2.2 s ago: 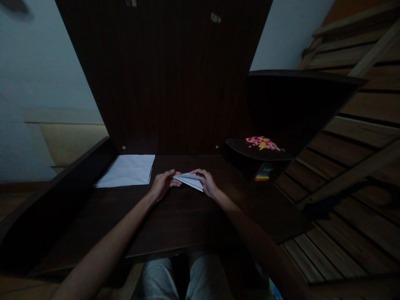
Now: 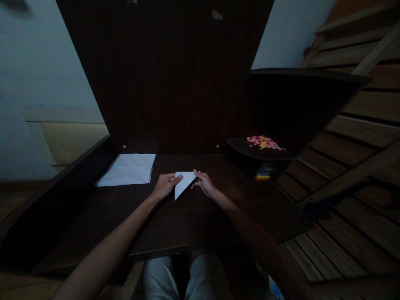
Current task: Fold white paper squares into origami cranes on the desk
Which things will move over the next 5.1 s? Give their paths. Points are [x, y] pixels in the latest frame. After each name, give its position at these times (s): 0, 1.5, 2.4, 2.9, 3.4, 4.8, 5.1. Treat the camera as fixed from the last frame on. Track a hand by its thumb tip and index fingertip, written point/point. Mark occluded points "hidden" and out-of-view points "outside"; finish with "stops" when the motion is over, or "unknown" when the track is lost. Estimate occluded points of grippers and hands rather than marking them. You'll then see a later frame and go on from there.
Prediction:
left hand: [184, 177]/[184, 180] [178, 174]/[177, 169] [178, 177]/[180, 172] [180, 175]/[181, 174] [184, 181]/[182, 175] [176, 177]/[178, 172] [177, 175]/[179, 172]

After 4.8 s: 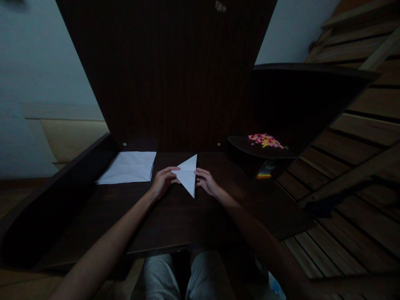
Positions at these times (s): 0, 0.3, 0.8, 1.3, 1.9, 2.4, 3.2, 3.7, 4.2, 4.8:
left hand: [176, 175]/[179, 171] [178, 173]/[180, 170] [177, 174]/[181, 170] [179, 171]/[178, 169] [179, 172]/[174, 168] [182, 175]/[180, 171] [182, 183]/[183, 174] [178, 181]/[181, 169] [182, 181]/[181, 169] [183, 182]/[181, 169]
right hand: [194, 172]/[193, 173] [196, 169]/[191, 171] [197, 168]/[191, 170] [193, 171]/[192, 171] [193, 173]/[193, 171] [196, 172]/[193, 172] [191, 182]/[194, 166] [192, 178]/[193, 166] [190, 177]/[192, 165] [188, 177]/[192, 164]

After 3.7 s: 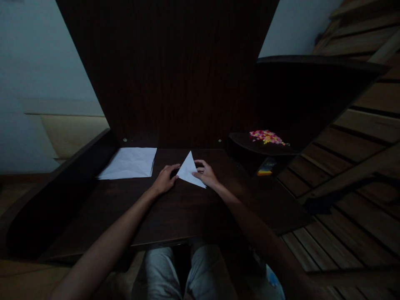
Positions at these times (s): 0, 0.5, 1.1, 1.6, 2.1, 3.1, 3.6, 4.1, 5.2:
left hand: [178, 177]/[181, 165] [183, 177]/[181, 165] [183, 178]/[182, 165] [183, 182]/[181, 166] [182, 180]/[183, 172] [179, 182]/[183, 172] [176, 178]/[182, 174] [175, 170]/[177, 170] [179, 173]/[181, 170]
right hand: [192, 174]/[194, 162] [190, 173]/[192, 162] [189, 173]/[193, 160] [189, 176]/[186, 172] [190, 174]/[188, 175] [186, 179]/[186, 181] [200, 170]/[197, 170] [195, 175]/[193, 174] [200, 176]/[195, 174]

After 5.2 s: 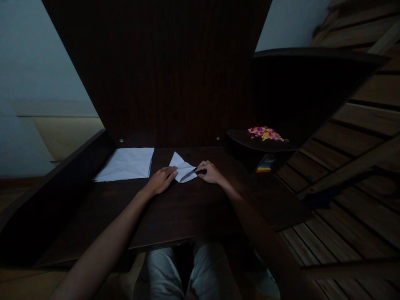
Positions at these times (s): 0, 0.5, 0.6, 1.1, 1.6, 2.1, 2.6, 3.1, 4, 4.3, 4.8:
left hand: [178, 173]/[179, 169] [182, 186]/[182, 172] [182, 186]/[183, 173] [180, 181]/[186, 172] [182, 188]/[186, 173] [177, 176]/[175, 169] [177, 175]/[172, 159] [181, 170]/[178, 159] [174, 175]/[166, 167] [172, 173]/[167, 163] [174, 171]/[172, 172]
right hand: [199, 175]/[194, 173] [195, 169]/[190, 166] [193, 172]/[187, 166] [188, 179]/[183, 169] [190, 176]/[186, 167] [190, 176]/[187, 168] [189, 176]/[186, 168] [187, 165]/[182, 167] [189, 175]/[187, 171] stops

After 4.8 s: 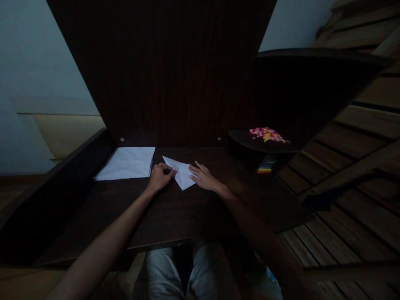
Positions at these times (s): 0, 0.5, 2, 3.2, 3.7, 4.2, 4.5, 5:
left hand: [175, 171]/[173, 172] [175, 172]/[174, 173] [187, 185]/[188, 182] [191, 186]/[190, 178] [188, 184]/[186, 177] [174, 175]/[177, 176] [173, 174]/[177, 159] [174, 177]/[181, 171]
right hand: [190, 177]/[186, 168] [190, 177]/[186, 168] [189, 180]/[186, 168] [189, 188]/[187, 164] [187, 189]/[184, 168] [188, 182]/[185, 168] [189, 180]/[186, 166] [190, 178]/[188, 166]

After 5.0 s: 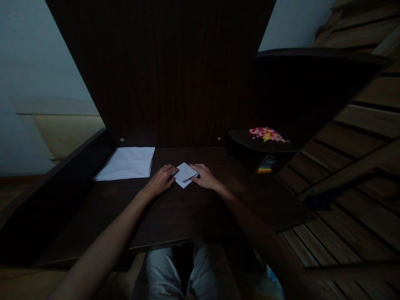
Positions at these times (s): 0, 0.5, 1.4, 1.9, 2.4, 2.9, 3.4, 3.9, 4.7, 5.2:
folded white origami paper: [184, 175] [185, 177] [184, 179] [183, 180] [183, 177] [184, 176] [184, 175] [182, 185] [186, 174] [186, 174]
left hand: [174, 177]/[180, 171] [179, 184]/[185, 170] [184, 186]/[183, 170] [185, 186]/[182, 168] [181, 179]/[177, 168] [180, 177]/[179, 167] [181, 173]/[180, 167] [181, 170]/[181, 174] [184, 174]/[183, 176] [185, 176]/[184, 173]
right hand: [190, 178]/[187, 166] [186, 188]/[186, 168] [185, 183]/[182, 169] [184, 186]/[180, 171] [185, 180]/[188, 167] [186, 181]/[187, 168] [192, 169]/[190, 168] [187, 174]/[186, 174] [194, 164]/[194, 167] [192, 168]/[192, 169]

